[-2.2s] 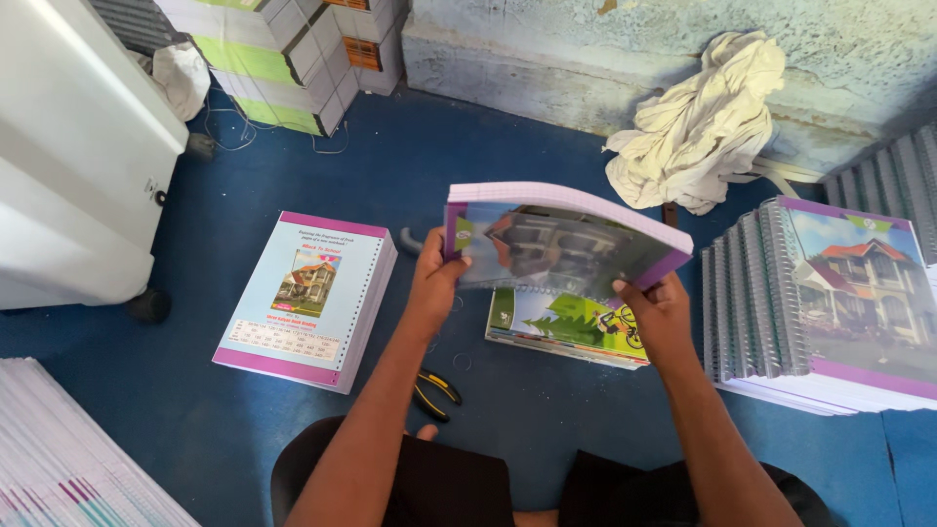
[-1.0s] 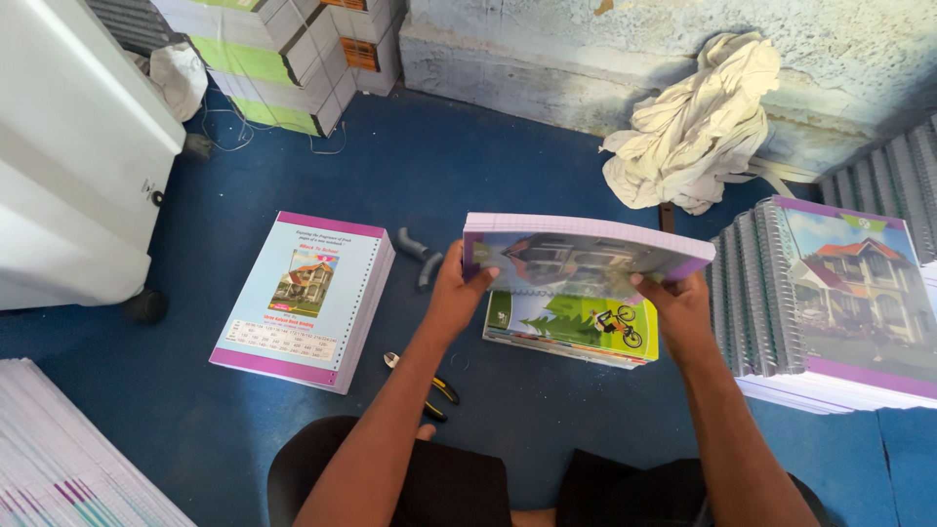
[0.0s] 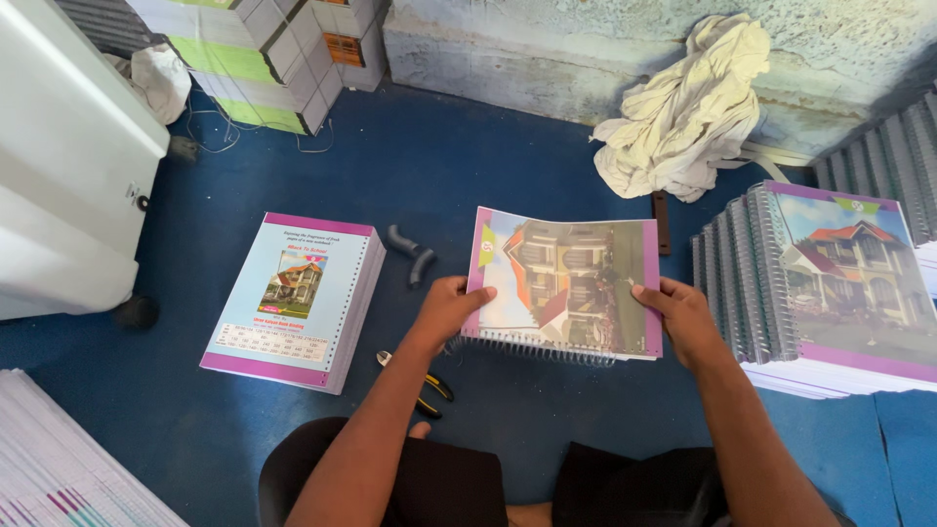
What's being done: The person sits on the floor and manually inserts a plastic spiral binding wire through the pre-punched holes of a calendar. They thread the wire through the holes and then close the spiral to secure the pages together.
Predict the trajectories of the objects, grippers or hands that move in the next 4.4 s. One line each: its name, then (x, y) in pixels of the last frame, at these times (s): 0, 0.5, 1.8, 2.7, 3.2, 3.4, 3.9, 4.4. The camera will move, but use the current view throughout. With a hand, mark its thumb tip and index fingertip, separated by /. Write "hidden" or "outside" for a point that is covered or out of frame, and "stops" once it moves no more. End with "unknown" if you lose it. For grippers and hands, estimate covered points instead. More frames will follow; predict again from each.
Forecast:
punched page stack with purple house-picture cover: (564, 284) (560, 291) (470, 210) (411, 228) (411, 229) (412, 236) stops
left hand: (491, 293)/(492, 292) (487, 292)/(476, 283) (393, 231)/(388, 203) (323, 238)/(329, 219) (319, 248)/(322, 218) (322, 244)/(330, 218) (317, 243)/(321, 224) (323, 243)/(324, 222)
right hand: (637, 291)/(632, 284) (632, 302)/(630, 295) (539, 246)/(546, 218) (482, 259)/(488, 237) (473, 264)/(485, 232) (476, 259)/(481, 232) (477, 263)/(479, 243) (480, 261)/(486, 239)

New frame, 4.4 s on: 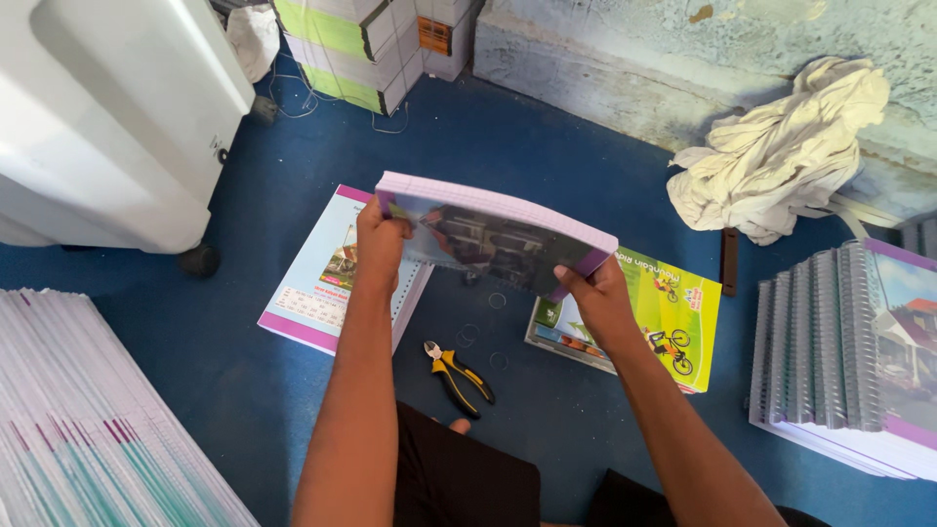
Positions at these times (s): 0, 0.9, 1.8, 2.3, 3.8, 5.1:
punched page stack with purple house-picture cover: (492, 239) (510, 235) (620, 291) (637, 307) (639, 331) (634, 331)
left hand: (407, 228)/(411, 207) (424, 229)/(421, 196) (547, 261)/(548, 243) (566, 283)/(562, 266) (577, 373)/(566, 380) (567, 361)/(566, 354)
right hand: (560, 271)/(569, 249) (577, 273)/(581, 247) (701, 309)/(695, 293) (715, 322)/(704, 310) (700, 420)/(672, 432) (687, 400)/(655, 396)

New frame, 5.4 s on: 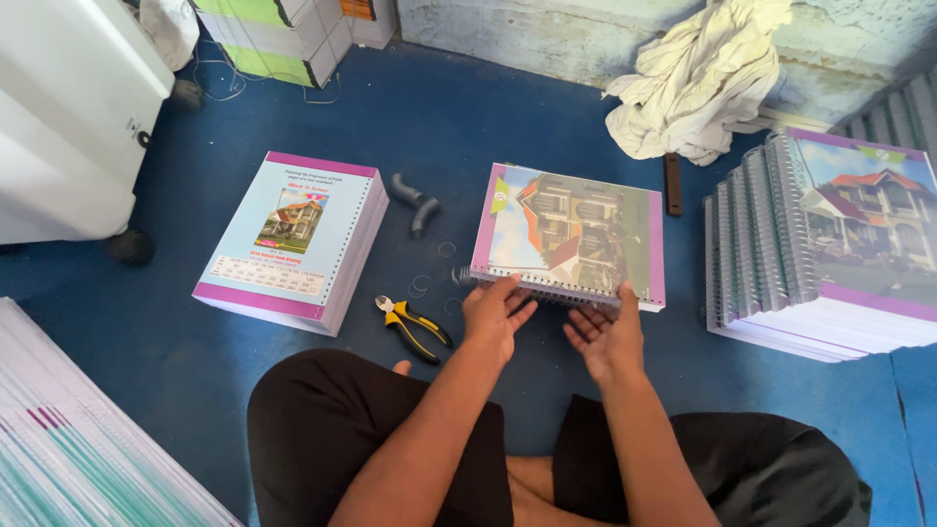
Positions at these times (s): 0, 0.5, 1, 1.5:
right hand: (626, 287)/(594, 299) (609, 291)/(600, 293) (596, 294)/(589, 287) (597, 279)/(586, 293)

